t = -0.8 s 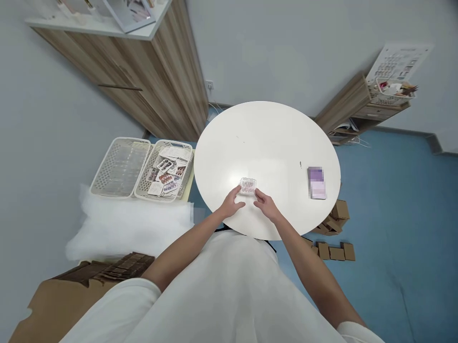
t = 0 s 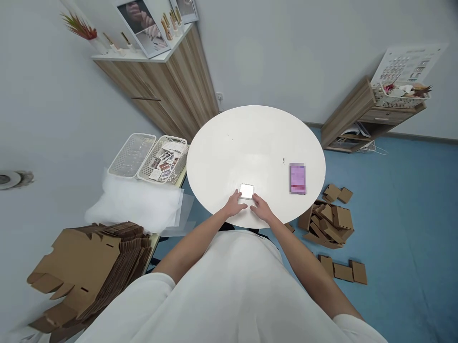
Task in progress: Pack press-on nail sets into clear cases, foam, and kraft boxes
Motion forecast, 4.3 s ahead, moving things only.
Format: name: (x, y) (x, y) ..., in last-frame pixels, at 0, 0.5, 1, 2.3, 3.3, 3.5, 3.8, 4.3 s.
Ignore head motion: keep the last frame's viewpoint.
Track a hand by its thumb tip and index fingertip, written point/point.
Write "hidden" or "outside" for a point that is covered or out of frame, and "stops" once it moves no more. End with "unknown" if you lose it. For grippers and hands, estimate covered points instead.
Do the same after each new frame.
white foam wrapping sheet: (248, 189) (248, 189) (248, 193) (250, 193) (246, 195) stops
left hand: (246, 207)/(242, 194) (233, 220)/(235, 206) (224, 206)/(229, 206) (234, 206)/(239, 198) (230, 197)/(232, 196) (229, 194)/(229, 195) (226, 194)/(224, 197) (233, 211)/(240, 199)
right hand: (251, 208)/(252, 195) (249, 211)/(246, 211) (244, 220)/(247, 210) (245, 212)/(247, 202) (244, 202)/(246, 200) (248, 200)/(249, 198) (255, 201)/(254, 200) (242, 212)/(242, 204)

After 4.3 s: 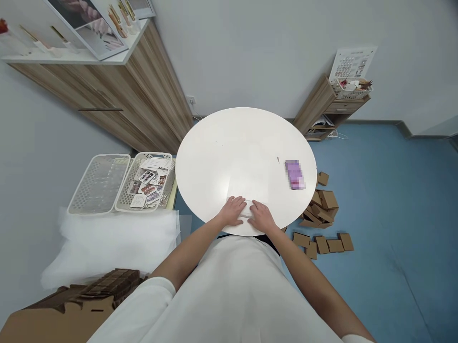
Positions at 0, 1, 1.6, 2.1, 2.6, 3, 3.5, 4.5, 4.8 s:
left hand: (242, 220)/(247, 206) (231, 199)/(229, 203) (232, 200)/(228, 190) (240, 219)/(244, 206) (237, 204)/(236, 201) (226, 201)/(226, 201) (245, 219)/(251, 203) stops
right hand: (252, 218)/(250, 211) (257, 199)/(255, 195) (268, 200)/(271, 191) (253, 220)/(249, 207) (254, 204)/(253, 201) (263, 197)/(263, 193) (259, 205)/(271, 197) (253, 198)/(249, 194) (252, 204)/(251, 192)

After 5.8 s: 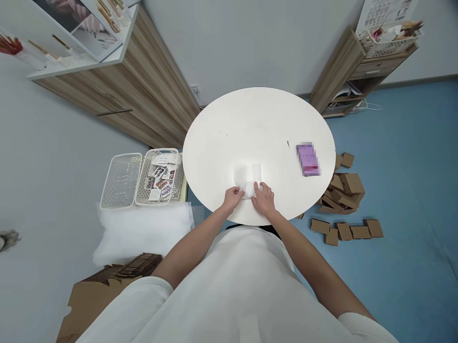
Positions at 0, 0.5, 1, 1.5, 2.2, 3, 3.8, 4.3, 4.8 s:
white foam wrapping sheet: (248, 182) (252, 180) (252, 180) (253, 183) (254, 186) (254, 185) (246, 182) (201, 170) (192, 163)
left hand: (245, 193)/(243, 194) (258, 200)/(262, 197) (253, 198)/(257, 188) (250, 189)/(256, 186) (250, 192)/(250, 189) (241, 188)/(239, 192) (236, 186)/(240, 181) (196, 180)/(197, 173) unknown
right hand: (254, 197)/(255, 183) (260, 190)/(256, 183) (259, 189)/(257, 185) (260, 200)/(253, 183) unknown

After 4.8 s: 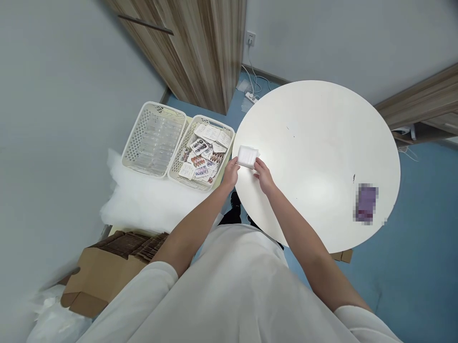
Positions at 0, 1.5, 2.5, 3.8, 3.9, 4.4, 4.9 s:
kraft cardboard mailer box: (102, 278) (102, 278) (129, 276) (130, 276) (124, 277) (130, 284) (145, 268)
right hand: (256, 163)/(256, 157) (265, 233)/(259, 224) (154, 284)/(147, 264) (166, 313)/(170, 295) (168, 311)/(167, 292) (138, 296)/(151, 275) (148, 293)/(154, 266)

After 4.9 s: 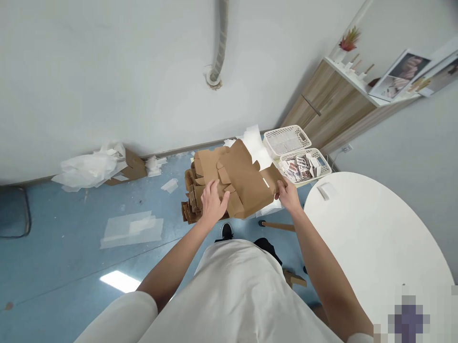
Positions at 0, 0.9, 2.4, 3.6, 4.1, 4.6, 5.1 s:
kraft cardboard mailer box: (247, 179) (372, 255) (374, 260) (359, 257) stops
left hand: (228, 194)/(220, 181) (325, 231)/(326, 229) (335, 257)/(347, 251) (316, 239)/(325, 220) (319, 230)/(322, 228) (331, 242)/(329, 234) (327, 237)/(322, 236)
right hand: (279, 181)/(275, 178) (401, 295)/(383, 283) (383, 273)/(374, 270) (332, 275)/(351, 262) (331, 272)/(351, 260) (330, 266)/(348, 255) (325, 271)/(347, 256)

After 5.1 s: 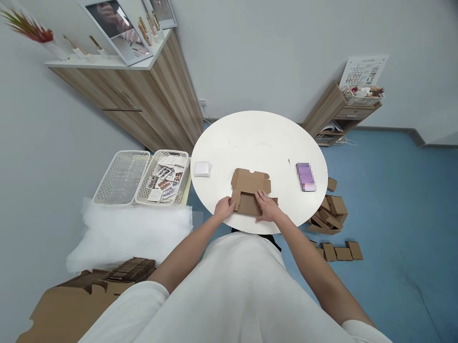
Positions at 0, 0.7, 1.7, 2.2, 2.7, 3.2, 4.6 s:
kraft cardboard mailer box: (250, 193) (251, 193) (251, 192) (249, 192) (254, 192) (261, 190) (261, 170)
left hand: (234, 203)/(233, 204) (235, 206)/(231, 201) (242, 217)/(237, 188) (243, 217)/(236, 188) (242, 212)/(239, 199) (249, 209)/(245, 197) (220, 189)/(216, 186)
right hand: (256, 222)/(255, 193) (256, 220)/(255, 192) (274, 201)/(269, 202) (263, 205)/(264, 204) (269, 208)/(271, 210) (276, 204)/(276, 207) (266, 185)/(268, 179)

